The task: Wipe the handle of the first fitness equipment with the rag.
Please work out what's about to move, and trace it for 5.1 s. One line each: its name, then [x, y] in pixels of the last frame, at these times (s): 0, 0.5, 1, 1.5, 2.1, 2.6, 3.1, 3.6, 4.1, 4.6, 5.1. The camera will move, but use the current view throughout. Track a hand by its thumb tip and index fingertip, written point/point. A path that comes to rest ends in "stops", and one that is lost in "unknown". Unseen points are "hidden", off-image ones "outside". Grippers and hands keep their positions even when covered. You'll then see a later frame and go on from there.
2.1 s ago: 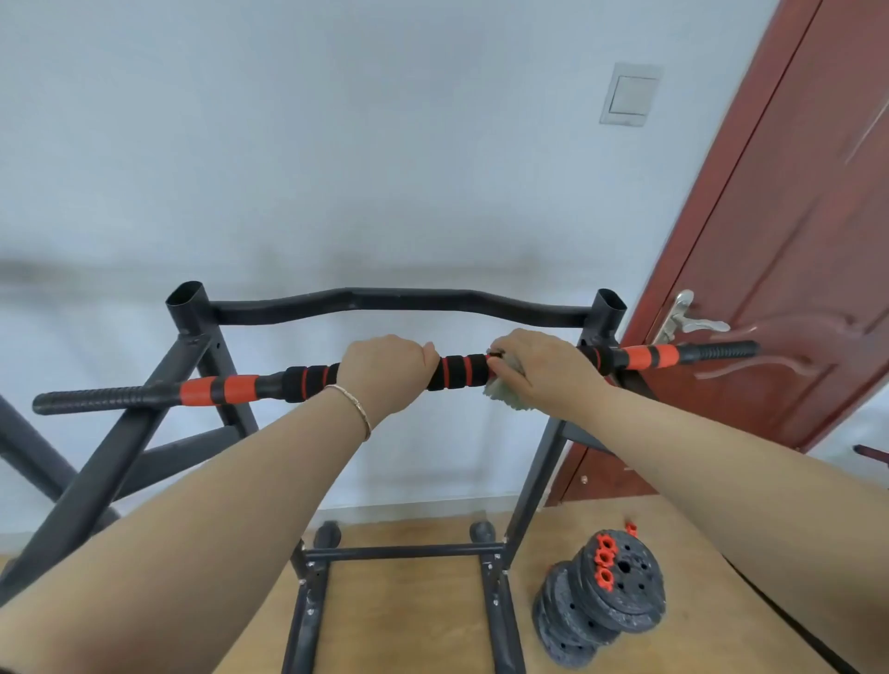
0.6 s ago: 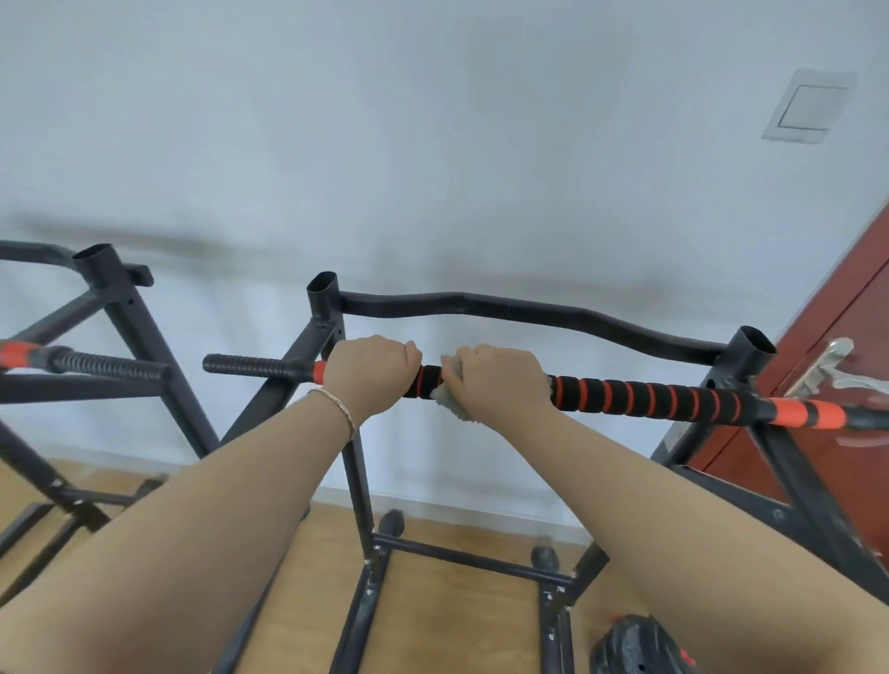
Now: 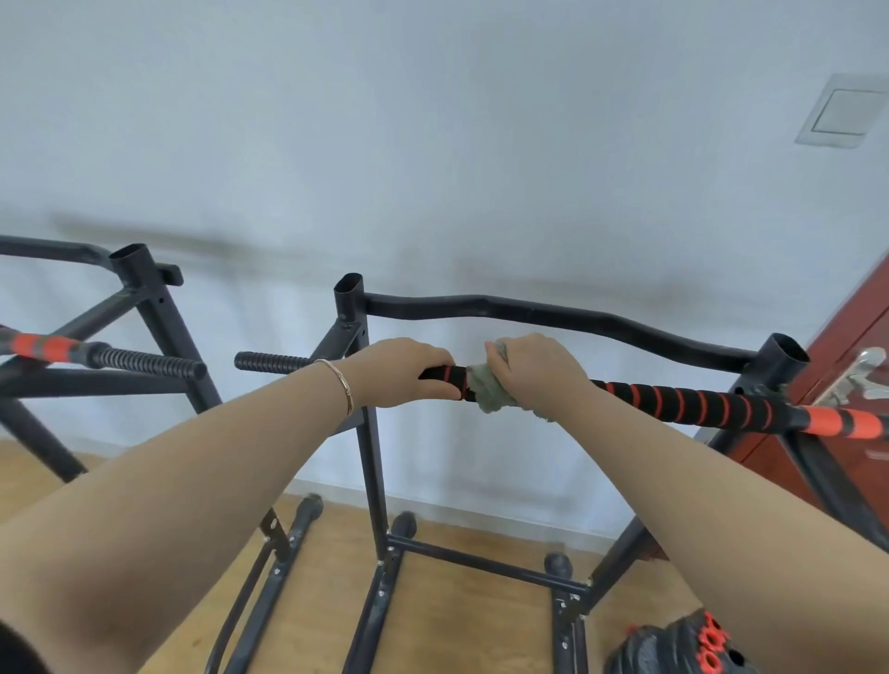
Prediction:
gray-green rag: [490, 388] [476, 382] [437, 407] [465, 392] [392, 359] [347, 396] [365, 411] [361, 399] [387, 423] [346, 402] [302, 392]
black and red padded barbell bar: [583, 397] [581, 397] [571, 393] [580, 400] [560, 411] [560, 411] [560, 411] [560, 411] [549, 405] [554, 404] [545, 394]
left hand: [458, 386]/[445, 381] [368, 370]/[379, 363] [361, 374]/[376, 358] [397, 359]/[397, 365] [360, 334]/[363, 323] [309, 354]/[281, 358] [338, 363]/[333, 367] [319, 338]/[315, 320] [405, 402]/[387, 376] [356, 396]/[362, 377] [307, 392]/[284, 364]
right hand: [494, 336]/[513, 371] [472, 330]/[483, 360] [413, 388]/[453, 376] [470, 371]/[485, 367] [398, 323]/[395, 316] [376, 355]/[365, 347] [367, 349]/[358, 329] [378, 346]/[380, 330] [399, 367]/[458, 408] [409, 388]/[456, 402] [393, 369]/[435, 397]

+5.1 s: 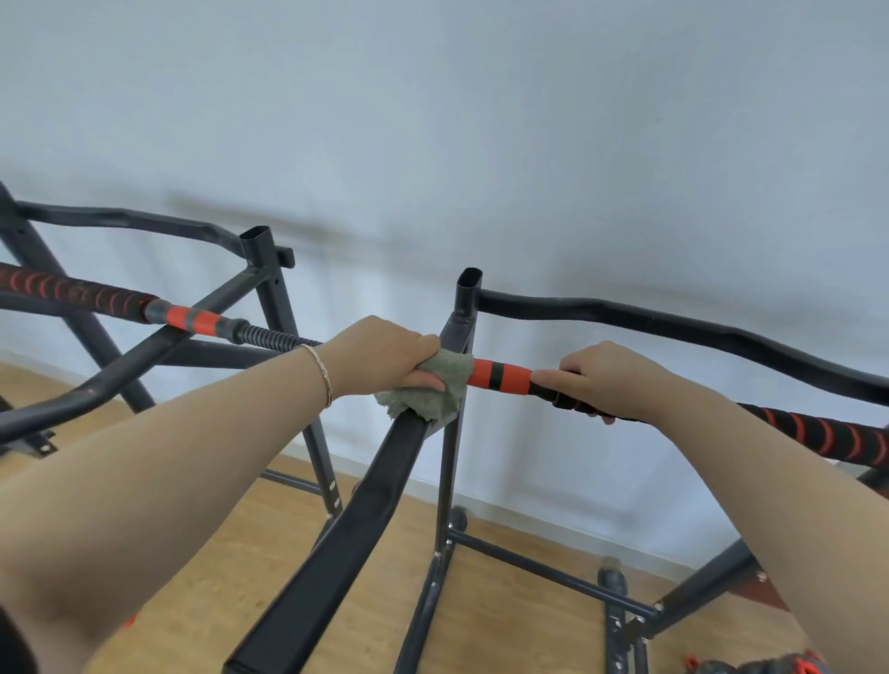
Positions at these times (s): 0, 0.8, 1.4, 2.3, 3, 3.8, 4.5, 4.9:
gray-green rag: [435, 386] [409, 392] [401, 385] [468, 337] [537, 386] [514, 395] [586, 380] [563, 403]
black and red padded barbell bar: [715, 416] [680, 413] [688, 407] [723, 416] stops
left hand: [444, 387]/[415, 356] [409, 382]/[377, 367] [389, 370]/[372, 358] [464, 313]/[450, 329] [495, 360]/[498, 324] [482, 367]/[469, 351] [471, 366]/[479, 359] [495, 370]/[527, 347]
right hand: [533, 372]/[569, 404] [464, 389]/[500, 391] [476, 380]/[513, 382] [488, 330]/[488, 342] [576, 334]/[571, 337] [507, 375]/[534, 369] [601, 349]/[603, 353] [545, 402]/[573, 376]

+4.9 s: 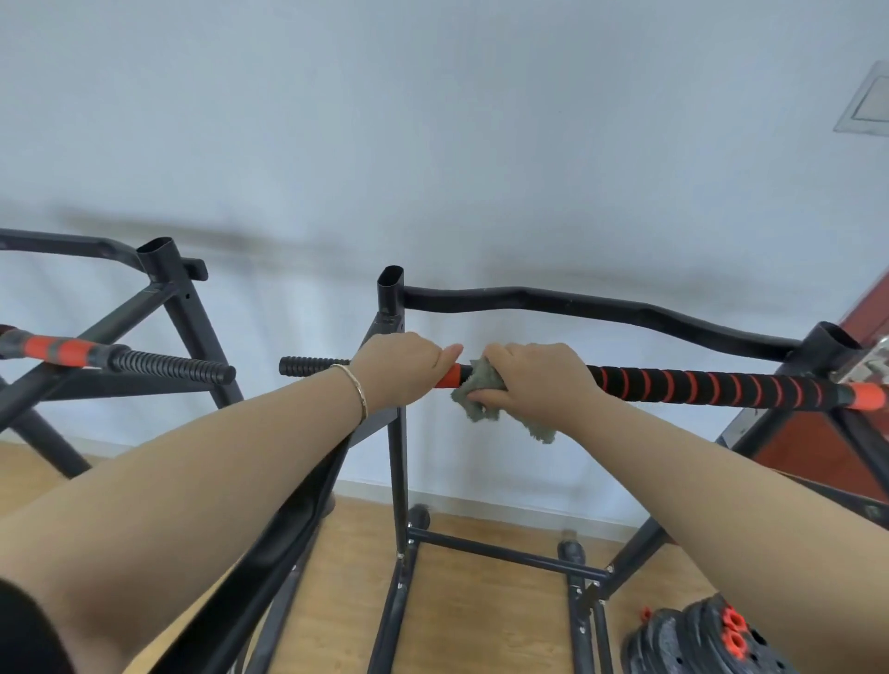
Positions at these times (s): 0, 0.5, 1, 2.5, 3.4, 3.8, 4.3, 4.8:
gray-green rag: [486, 391] [506, 390] [546, 391] [575, 397] [593, 369] [604, 381] [647, 371] [692, 382]
black and red padded barbell bar: [625, 384] [624, 382] [637, 385] [641, 382] [630, 382] [648, 385] [651, 384] [656, 384]
left hand: [420, 366]/[450, 340] [419, 361]/[440, 342] [452, 355]/[461, 353] [464, 359]/[485, 343] [472, 360]/[486, 350] [522, 369]/[532, 362] [512, 363]/[522, 361] [596, 369]/[610, 361]
right hand: [468, 391]/[495, 363] [482, 338]/[504, 361] [536, 365]/[518, 330] [540, 349]/[555, 340] [590, 321]/[604, 350] [610, 381]/[618, 379] [663, 313]/[664, 336] [696, 390]/[711, 386]

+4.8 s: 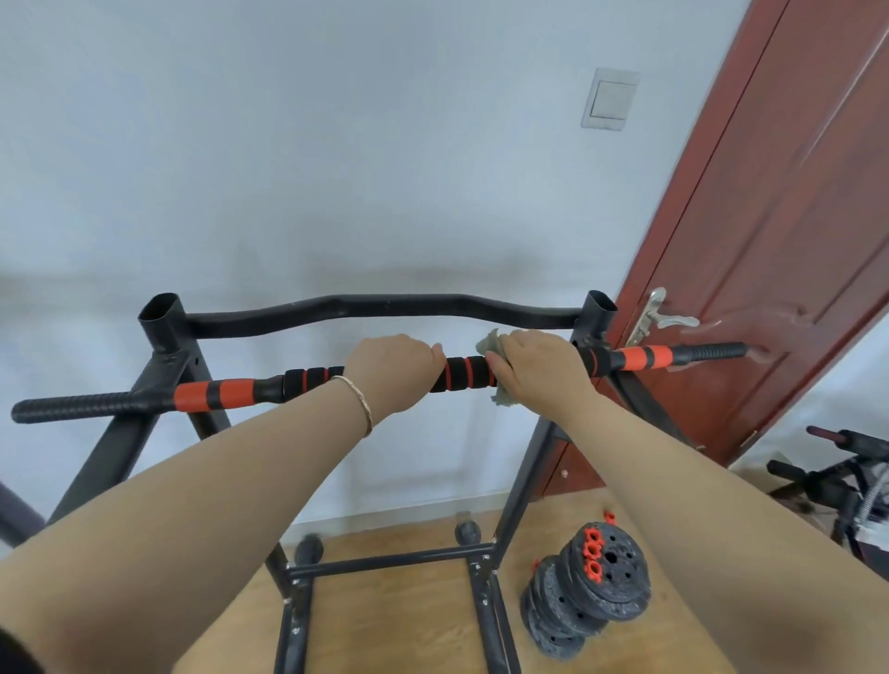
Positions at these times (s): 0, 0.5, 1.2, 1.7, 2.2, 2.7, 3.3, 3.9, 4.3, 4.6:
gray-green rag: [495, 364] [474, 370] [486, 383] [439, 404] [445, 368] [507, 338] [487, 355] [544, 354] [525, 379] [523, 375]
black and red padded barbell bar: [465, 372] [449, 375] [445, 377] [452, 372] [450, 376] [460, 370] [464, 369] stops
left hand: [406, 370]/[419, 359] [378, 369]/[390, 361] [379, 390]/[378, 385] [353, 372]/[362, 360] [356, 377]/[358, 376] [399, 348]/[420, 342] [434, 363]/[447, 344] [448, 363]/[457, 354] [452, 362]/[462, 362] [456, 363]/[468, 357]
right hand: [499, 371]/[510, 365] [449, 330]/[440, 320] [436, 343]/[448, 377] [417, 373]/[424, 361] [410, 331]/[432, 358] [511, 300]/[508, 317] [499, 345]/[520, 355] [551, 337]/[543, 350] [520, 372]/[522, 348] [527, 353]/[534, 357]

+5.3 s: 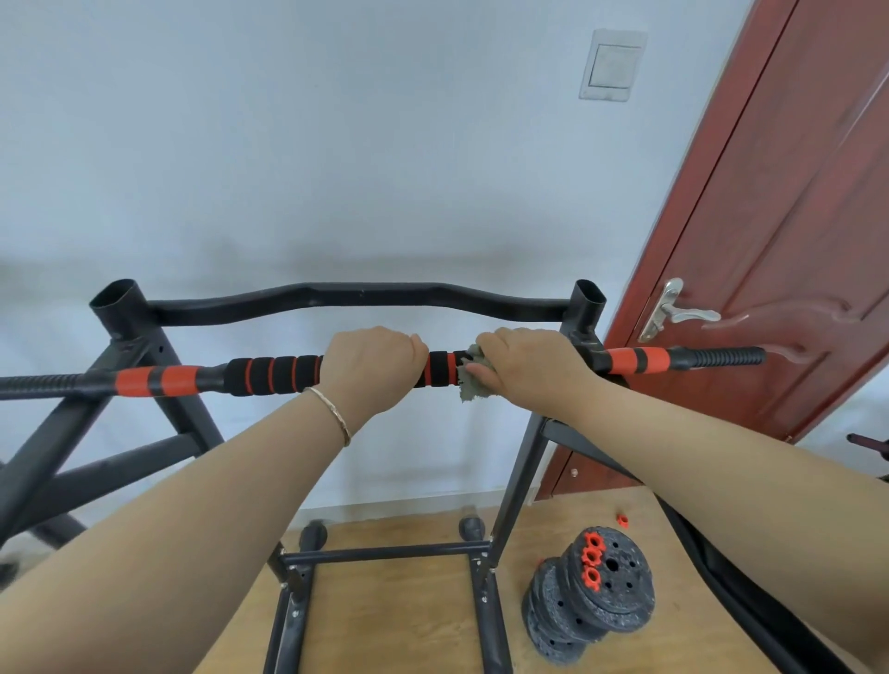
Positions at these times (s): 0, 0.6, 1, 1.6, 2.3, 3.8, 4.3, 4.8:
gray-green rag: [472, 374] [488, 330] [495, 368] [554, 360] [541, 349] [518, 351] [493, 366] [489, 357]
black and red padded barbell bar: [428, 368] [427, 373] [429, 372] [436, 378] [432, 380] [431, 384] [428, 387] [423, 386]
left hand: [390, 368]/[398, 357] [387, 376]/[388, 382] [407, 364]/[419, 354] [428, 370]/[439, 361] [466, 377]/[477, 372] [428, 378]/[444, 370] [385, 357]/[382, 380] [371, 373]/[380, 383]
right hand: [473, 360]/[498, 356] [482, 309]/[500, 332] [497, 356]/[518, 354] [554, 337]/[556, 352] [542, 334]/[552, 341] [508, 322]/[532, 347] [487, 328]/[499, 347] [484, 347]/[502, 352]

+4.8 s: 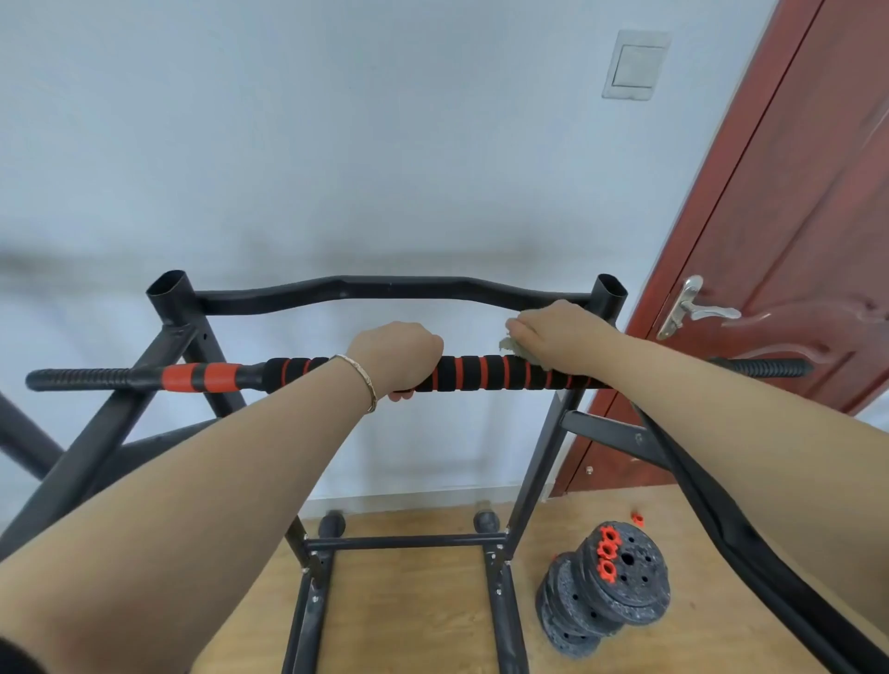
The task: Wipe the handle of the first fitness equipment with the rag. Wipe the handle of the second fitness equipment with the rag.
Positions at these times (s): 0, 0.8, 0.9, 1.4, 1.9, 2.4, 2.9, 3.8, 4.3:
gray-green rag: [514, 346] [438, 314] [407, 323] [182, 434] [115, 498] [269, 518] [345, 549] [197, 558] outside
black and red padded barbell bar: [451, 372] [427, 379] stops
left hand: [402, 359]/[411, 370] [311, 344]/[305, 333] [259, 350]/[244, 340] [63, 439]/[63, 414] [56, 481]/[35, 507] [166, 444]/[192, 438] [271, 507]/[262, 455] [69, 557]/[65, 578] outside
right hand: [510, 336]/[527, 342] [422, 305]/[430, 297] [378, 320]/[397, 301] [181, 440]/[172, 389] [99, 513]/[99, 442] [308, 486]/[308, 497] [388, 541]/[392, 437] [254, 494]/[248, 497] outside

